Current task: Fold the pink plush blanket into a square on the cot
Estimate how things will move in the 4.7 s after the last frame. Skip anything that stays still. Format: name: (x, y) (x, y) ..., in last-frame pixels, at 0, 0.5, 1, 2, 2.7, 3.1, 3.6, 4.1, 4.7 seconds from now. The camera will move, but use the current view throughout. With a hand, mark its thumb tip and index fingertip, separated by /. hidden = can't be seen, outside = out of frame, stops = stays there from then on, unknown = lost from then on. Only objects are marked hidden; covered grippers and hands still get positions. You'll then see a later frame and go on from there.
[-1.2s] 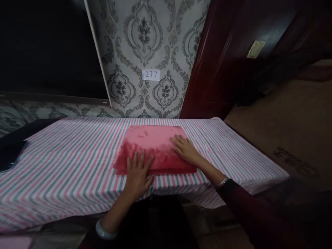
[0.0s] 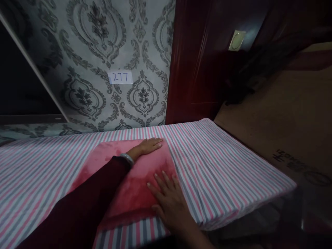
left hand: (162, 145)/(163, 139) (162, 146)/(162, 138) (147, 176)/(150, 160) (83, 231)/(91, 198) (73, 224)/(84, 202) (67, 225)/(84, 200) (120, 213)/(126, 188) (137, 210)/(140, 187) (110, 208)/(112, 187)
right hand: (152, 205)/(147, 184) (154, 203)/(149, 183) (146, 190)/(147, 171) (160, 206)/(156, 183) (178, 201)/(166, 186) (179, 201)/(167, 186) (168, 197)/(162, 179) (153, 192)/(150, 176) (144, 212)/(139, 192)

